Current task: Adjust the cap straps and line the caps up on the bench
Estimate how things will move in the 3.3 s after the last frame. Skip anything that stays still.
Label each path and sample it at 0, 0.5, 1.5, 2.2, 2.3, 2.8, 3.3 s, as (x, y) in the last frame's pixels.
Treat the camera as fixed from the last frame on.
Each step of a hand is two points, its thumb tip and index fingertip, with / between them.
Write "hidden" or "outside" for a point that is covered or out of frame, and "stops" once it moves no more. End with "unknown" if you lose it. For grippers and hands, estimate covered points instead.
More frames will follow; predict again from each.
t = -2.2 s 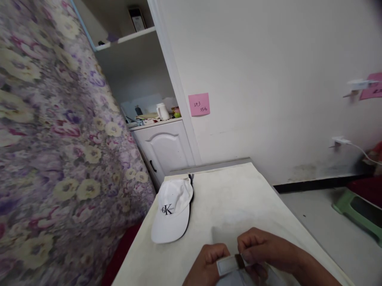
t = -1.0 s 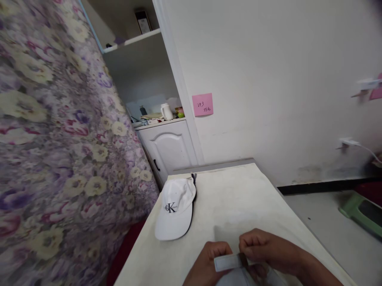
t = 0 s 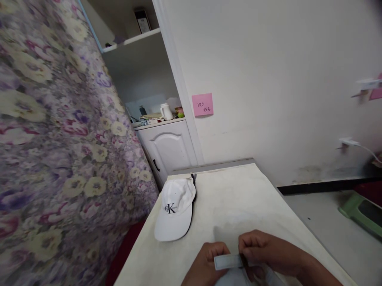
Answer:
light blue denim cap: (240, 275) (241, 276) (250, 272) (241, 268) (240, 270) (238, 274) (236, 273)
left hand: (239, 264)/(225, 270) (239, 269)/(229, 274) (238, 256)/(234, 269) unknown
right hand: (243, 255)/(248, 262) (241, 264)/(242, 264) (250, 260)/(254, 262) (251, 266)/(247, 258) (251, 268)/(247, 259) outside/(250, 269) (252, 279)/(245, 264)

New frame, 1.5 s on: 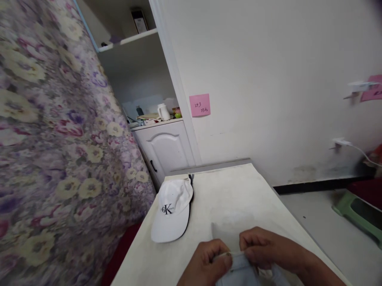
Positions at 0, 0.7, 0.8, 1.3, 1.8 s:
light blue denim cap: (245, 272) (237, 268) (235, 269) (234, 274) (231, 273)
right hand: (245, 260)/(250, 261) (246, 266)/(243, 258) (246, 268)/(243, 258) outside/(245, 269) (247, 279)/(240, 263)

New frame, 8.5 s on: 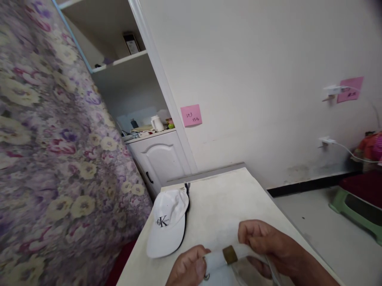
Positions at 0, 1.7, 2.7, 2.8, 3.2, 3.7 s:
light blue denim cap: (234, 268) (233, 240) (229, 235) (230, 235) (232, 239) (231, 240)
right hand: (250, 242)/(244, 247) (246, 218)/(233, 223) (245, 219)/(229, 217) (244, 218)/(231, 218) (248, 218)/(235, 218) (251, 222)/(235, 226)

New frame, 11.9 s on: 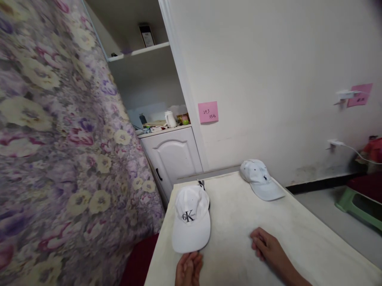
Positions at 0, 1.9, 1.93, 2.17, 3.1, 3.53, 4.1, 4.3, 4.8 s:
white CK logo cap: (191, 216) (246, 227) (246, 227) (248, 228) (242, 215) (241, 213) (241, 216) stops
left hand: (192, 257)/(187, 255) (229, 241)/(240, 240) (229, 241)/(240, 240) (231, 234)/(241, 232) (223, 206)/(231, 205) (222, 209)/(231, 208) (218, 209)/(229, 212) (217, 208)/(226, 210) (217, 208)/(225, 209)
right hand: (252, 239)/(252, 242) (263, 221)/(254, 220) (263, 220)/(254, 221) (264, 221)/(253, 223) (252, 201)/(243, 206) (251, 200)/(244, 201) (249, 203)/(244, 202) stops

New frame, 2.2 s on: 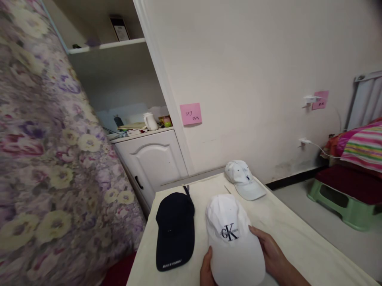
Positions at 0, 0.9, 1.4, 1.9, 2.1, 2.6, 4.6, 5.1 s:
white CK logo cap: (233, 235) (227, 221) (226, 219) (226, 222) (226, 222) (225, 223) (227, 221) (228, 224)
left hand: (216, 245)/(226, 240) (207, 214)/(215, 211) (207, 216)/(216, 214) (203, 217)/(215, 219) (202, 216)/(212, 216) (202, 216)/(210, 216) (204, 216)/(211, 215) (203, 223)/(200, 219)
right hand: (247, 226)/(237, 229) (236, 205)/(227, 211) (235, 204)/(229, 205) (234, 207)/(228, 207) (233, 207)/(228, 208) (235, 209)/(230, 207) (236, 203)/(230, 206) (236, 203)/(228, 205)

